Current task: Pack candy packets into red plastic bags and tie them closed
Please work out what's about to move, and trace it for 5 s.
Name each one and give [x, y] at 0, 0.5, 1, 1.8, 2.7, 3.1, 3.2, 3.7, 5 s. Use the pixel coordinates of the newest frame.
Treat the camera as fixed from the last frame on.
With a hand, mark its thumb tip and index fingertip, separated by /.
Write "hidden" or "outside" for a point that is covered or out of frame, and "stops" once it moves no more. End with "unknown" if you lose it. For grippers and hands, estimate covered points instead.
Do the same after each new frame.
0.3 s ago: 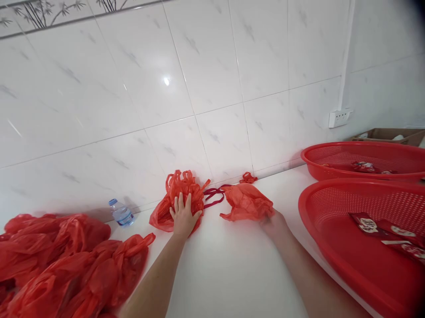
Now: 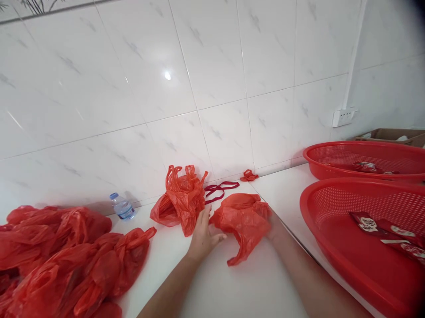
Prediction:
red plastic bag: [243, 221] [239, 232] [249, 230] [255, 202] [262, 196] [265, 198] [263, 199] [233, 216] [235, 278]
red plastic bag: hidden hidden [185, 261] [193, 207] stops
left hand: [223, 230]/[212, 206] [209, 234]/[207, 234] [189, 241]/[193, 226] [211, 219]/[206, 213] [220, 217]/[220, 206] [219, 220]/[219, 208] [225, 221]/[218, 203] [213, 218]/[193, 203] outside

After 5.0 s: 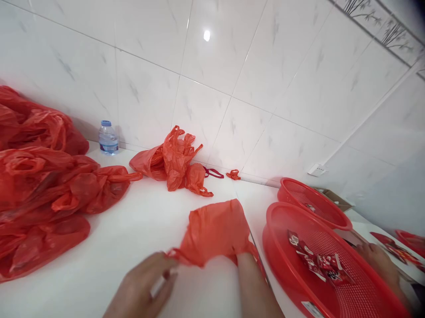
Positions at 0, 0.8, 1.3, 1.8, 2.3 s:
red plastic bag: [216, 231] hidden hidden [194, 236] [199, 238]

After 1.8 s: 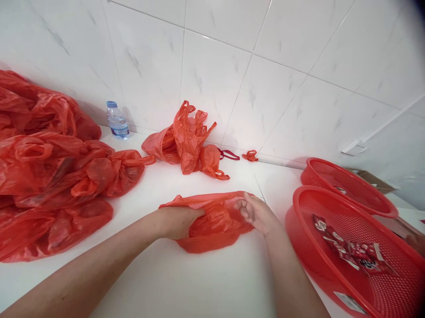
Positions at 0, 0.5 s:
right hand: [242, 194]/[236, 206] [225, 202]/[230, 199]

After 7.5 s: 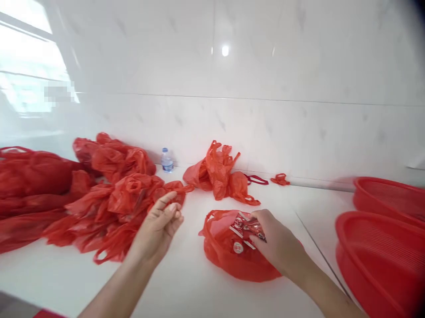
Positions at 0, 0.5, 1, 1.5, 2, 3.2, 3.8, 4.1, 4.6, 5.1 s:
red plastic bag: [239, 252] [239, 252] [239, 252] [239, 252] [239, 252] [239, 252] [239, 252] [239, 252] [239, 252] [241, 233]
left hand: [175, 206]/[171, 194] [187, 203]/[193, 201] [208, 215]/[201, 203] [210, 222]/[202, 206] [206, 221]/[200, 208] [220, 229]/[208, 205] [217, 225]/[205, 206] [214, 224]/[206, 211] [211, 217]/[206, 206] [203, 171]/[198, 160]
right hand: [257, 234]/[251, 223] [267, 226]/[265, 215] [275, 224]/[274, 217] [273, 227]/[272, 220] [272, 228]/[271, 224] [272, 228]/[273, 232] [272, 228]/[272, 232] [272, 229]/[273, 232] [283, 237]/[290, 229] [320, 199]/[317, 203]

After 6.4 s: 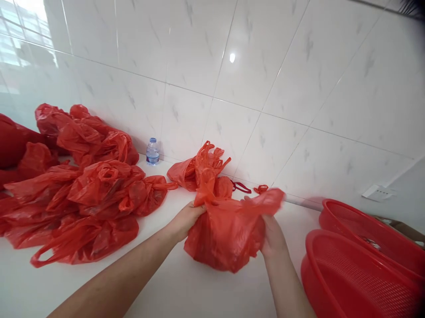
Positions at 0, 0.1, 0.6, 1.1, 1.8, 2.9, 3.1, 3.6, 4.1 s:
red plastic bag: [226, 230] [223, 230] [210, 245] [211, 261] [211, 253] [213, 263] [217, 266] [220, 263] [232, 253]
left hand: [213, 208]/[217, 208] [209, 207]/[212, 208] [205, 213]/[209, 219] [214, 231]/[215, 218] [209, 223]/[207, 228] [211, 230]/[219, 233] [210, 242]/[225, 239] [209, 238]/[221, 234] [231, 281]/[238, 275]
right hand: [257, 208]/[249, 203] [256, 207]/[247, 204] [226, 224]/[224, 222] [217, 229]/[216, 228] [239, 220]/[217, 227] [219, 238]/[218, 232] [219, 238]/[220, 231] [234, 229]/[230, 225] [242, 230]/[242, 227]

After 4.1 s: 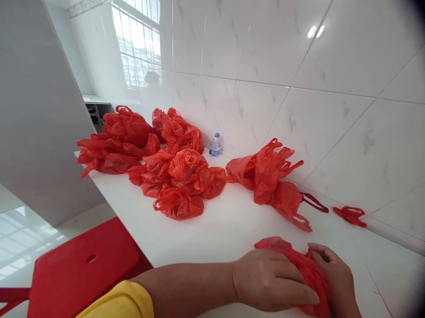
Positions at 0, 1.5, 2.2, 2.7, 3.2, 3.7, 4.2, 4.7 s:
red plastic bag: [299, 269] hidden [160, 170] hidden hidden hidden hidden hidden
red plastic bag: [289, 202] [289, 202] [289, 202] [289, 202] [304, 210] [326, 225] [304, 221] [308, 217]
right hand: [312, 250]/[310, 245] [294, 241]/[290, 238] [294, 241]/[288, 238] [300, 238]/[306, 221] [330, 245]/[351, 241] [314, 242]/[317, 229] [362, 266]/[361, 255] [327, 246]/[326, 232]

